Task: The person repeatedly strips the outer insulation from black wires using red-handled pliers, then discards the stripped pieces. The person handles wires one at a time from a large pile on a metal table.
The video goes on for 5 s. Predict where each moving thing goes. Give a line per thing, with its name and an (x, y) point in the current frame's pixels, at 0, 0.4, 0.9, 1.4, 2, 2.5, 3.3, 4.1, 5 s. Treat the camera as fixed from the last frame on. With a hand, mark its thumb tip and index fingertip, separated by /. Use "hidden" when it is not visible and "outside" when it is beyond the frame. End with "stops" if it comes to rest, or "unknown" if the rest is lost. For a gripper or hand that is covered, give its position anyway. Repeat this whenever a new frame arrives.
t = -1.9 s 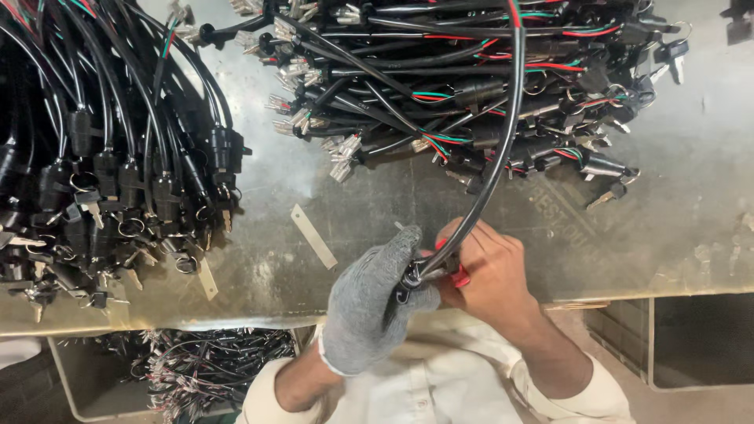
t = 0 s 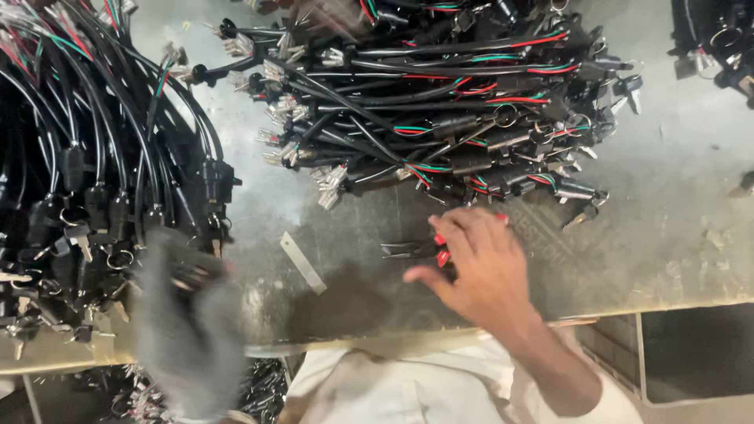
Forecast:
red-handled pliers: (441, 249) (466, 255) (466, 255) (466, 255) (466, 255) (466, 255) (466, 255) (466, 255) (440, 259)
black wire with key switch: (465, 67) (438, 70) (426, 225) (411, 312) (489, 348) (432, 195) (333, 274) (316, 297) (394, 175)
left hand: (217, 258)/(179, 216) (373, 243)/(349, 196) (452, 313)/(430, 298) (378, 306)/(378, 260) (497, 385)/(508, 371) (404, 286)/(419, 276) (414, 302)/(386, 236) (413, 350)/(416, 331) (381, 276)/(394, 258)
right hand: (412, 258)/(444, 210) (441, 111)/(452, 97) (451, 246)/(426, 232) (414, 325)/(410, 292) (661, 393)/(624, 356) (458, 274)/(443, 227) (445, 293)/(421, 256) (415, 331)/(409, 304) (428, 274)/(455, 224)

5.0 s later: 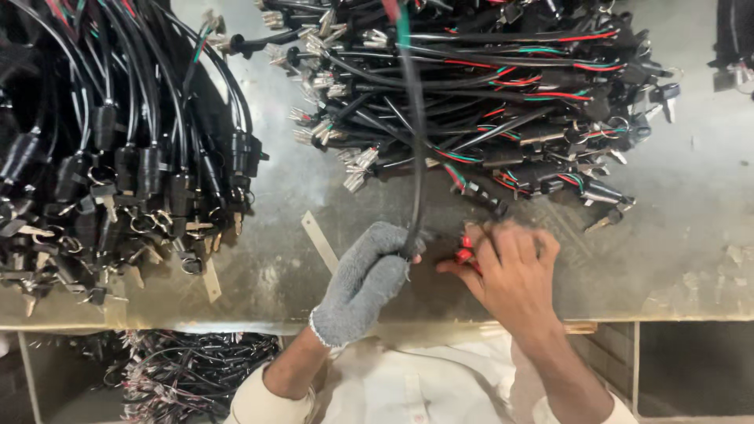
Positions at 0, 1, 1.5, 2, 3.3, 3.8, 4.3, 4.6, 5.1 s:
red-handled pliers: (463, 249) (447, 264) (447, 277) (441, 272) (447, 241) stops
black wire with key switch: (419, 165) (476, 218) (456, 197) (465, 191) (181, 82) stops
black wire with key switch: hidden hidden hidden hidden (419, 242) (426, 243) (400, 322) (416, 320) (457, 323)
left hand: (399, 264)/(412, 247) (421, 317)/(405, 237) (418, 296)/(394, 242) (417, 294)/(406, 233) (431, 299)/(430, 232) (425, 315)/(413, 267) (320, 277)/(337, 247) (340, 279)/(355, 263) (484, 352)/(503, 313)
right hand: (441, 268)/(473, 221) (419, 270)/(435, 250) (444, 283)/(450, 263) (418, 277)/(439, 257) (431, 274)/(443, 256) (418, 249)/(391, 279) (393, 337)/(401, 323) (400, 330)/(407, 307) (526, 380)/(470, 350)

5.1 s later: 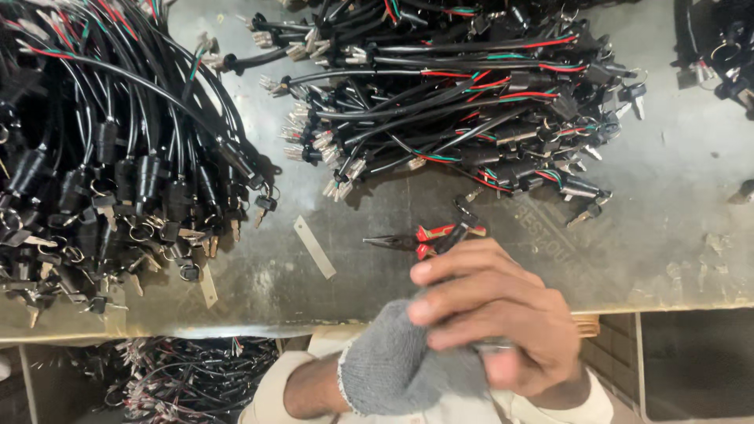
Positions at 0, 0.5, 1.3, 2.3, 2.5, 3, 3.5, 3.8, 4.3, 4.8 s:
red-handled pliers: (424, 243) (424, 243) (424, 243) (424, 243) (424, 243) (424, 242) (449, 268) (440, 268) (438, 268) (450, 281)
black wire with key switch: (442, 318) (512, 301) (330, 268) (349, 272) (340, 255) (336, 159) (465, 205) (456, 254) (456, 232) (459, 238)
left hand: (472, 349)/(490, 311) (431, 319)/(450, 311) (414, 281)/(382, 224) (423, 330)/(425, 311) (422, 311)/(426, 301) (339, 220)/(360, 210) (392, 289)/(407, 273) (393, 280)/(398, 233) (418, 298)/(395, 239) (403, 293)/(399, 250)
right hand: (499, 361)/(450, 338) (745, 306)/(645, 205) (438, 276)/(421, 242) (431, 320)/(427, 298) (425, 322)/(408, 297) (405, 287)/(430, 228) (438, 278)/(436, 261) (419, 269)/(433, 252) (427, 280)/(429, 253) (441, 288)/(450, 265)

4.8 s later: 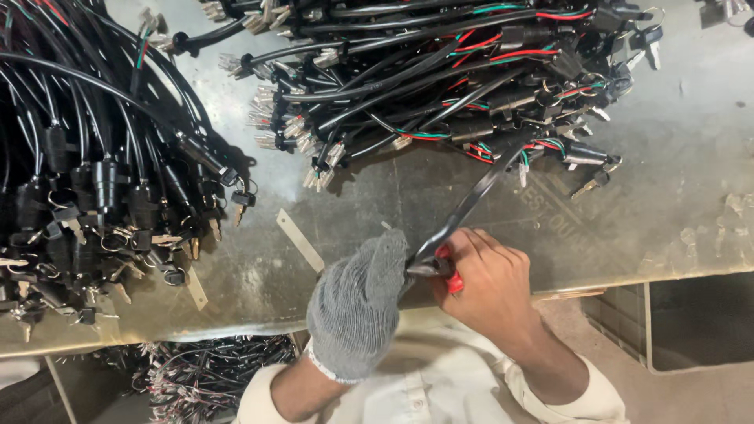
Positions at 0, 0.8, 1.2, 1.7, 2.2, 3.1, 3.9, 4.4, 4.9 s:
red-handled pliers: (447, 269) (449, 275) (448, 222) (456, 220) stops
black wire with key switch: (454, 221) (485, 258) (136, 170) (136, 78) hidden hidden hidden hidden hidden
black wire with key switch: hidden hidden hidden (498, 0) outside (382, 292) (400, 319) (502, 335) (313, 248)
left hand: (399, 280)/(391, 238) (414, 313)/(417, 242) (187, 251)/(109, 203) (399, 243)/(385, 197) (432, 250)/(418, 200) (317, 261)/(317, 222) (396, 300)/(408, 265) (450, 353)/(458, 329) (397, 236)/(379, 212)
right hand: (440, 270)/(448, 246) (424, 273)/(436, 246) (423, 234)/(447, 179) (469, 29)/outside outside (401, 308)/(409, 289) (399, 361)/(397, 264) outside (404, 245)/(398, 213)

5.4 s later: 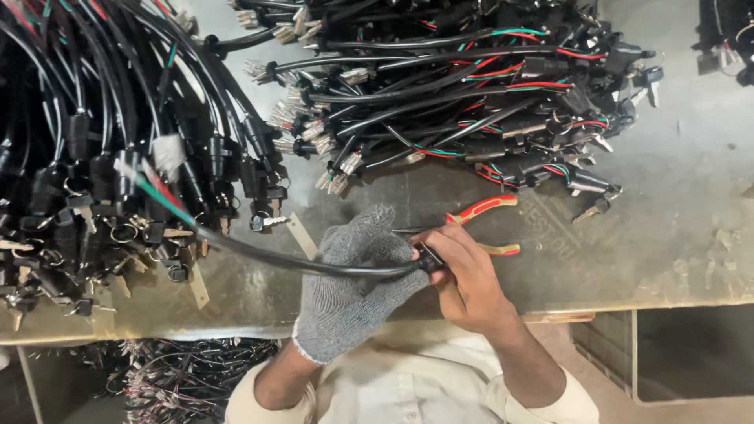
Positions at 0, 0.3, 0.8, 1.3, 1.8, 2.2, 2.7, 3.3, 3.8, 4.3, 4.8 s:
red-handled pliers: (463, 230) (463, 230) (463, 230) (463, 230) (463, 230) (519, 242) (454, 268) (455, 281) (462, 285) (456, 283) (467, 290)
black wire with key switch: (324, 269) (335, 256) (354, 226) (351, 306) (383, 159) (457, 193) (495, 210) (478, 202) (500, 204) (489, 200) (525, 226)
left hand: (414, 281)/(383, 220) (408, 280)/(379, 218) (432, 297)/(437, 253) (418, 341)/(424, 316) (393, 258)/(399, 221) (412, 282)/(421, 263) (402, 278)/(407, 225) (433, 305)/(407, 243) (411, 296)/(434, 270) (406, 287)/(411, 243) (439, 334)/(446, 261)
right hand: (433, 265)/(428, 239) (429, 272)/(422, 245) (431, 283)/(414, 272) (423, 333)/(400, 318) (412, 293)/(436, 229) (491, 251)/(506, 214) (430, 259)/(446, 242) (429, 279)/(443, 257) (445, 284)/(457, 263) (444, 287)/(448, 257) (406, 276)/(440, 259)

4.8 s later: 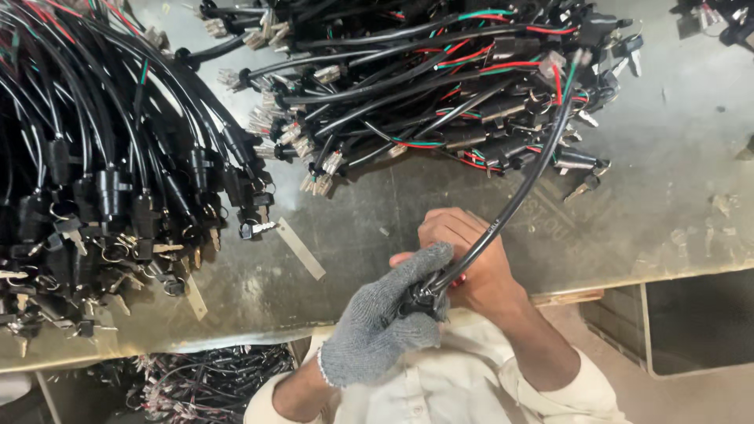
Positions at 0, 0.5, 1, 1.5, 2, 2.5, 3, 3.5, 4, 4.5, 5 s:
red-handled pliers: (455, 279) (450, 268) (447, 255) (443, 235) (453, 235) stops
black wire with key switch: (509, 210) (468, 190) (513, 251) (121, 160) (72, 141) stops
black wire with key switch: hidden hidden hidden (430, 28) outside (517, 202) (379, 300) (509, 330) (445, 164) (333, 248) (322, 238)
left hand: (435, 326)/(438, 252) (429, 288)/(405, 226) (445, 338)/(448, 255) (190, 243)/(119, 213) (394, 250)/(378, 202) (415, 266)/(424, 242) (314, 293)/(340, 280) (494, 349)/(494, 333) (384, 243)/(397, 219) (405, 272)/(368, 218) (418, 275)/(396, 218)
right hand: (398, 271)/(431, 251) (442, 271)/(454, 248) (407, 268)/(444, 257) (453, 215)/(466, 163) outside (510, 242)/(471, 261) (390, 305)/(394, 285) (666, 309)/(577, 345) (534, 221)/(514, 202) (432, 262)/(430, 222) (432, 271)/(426, 240)

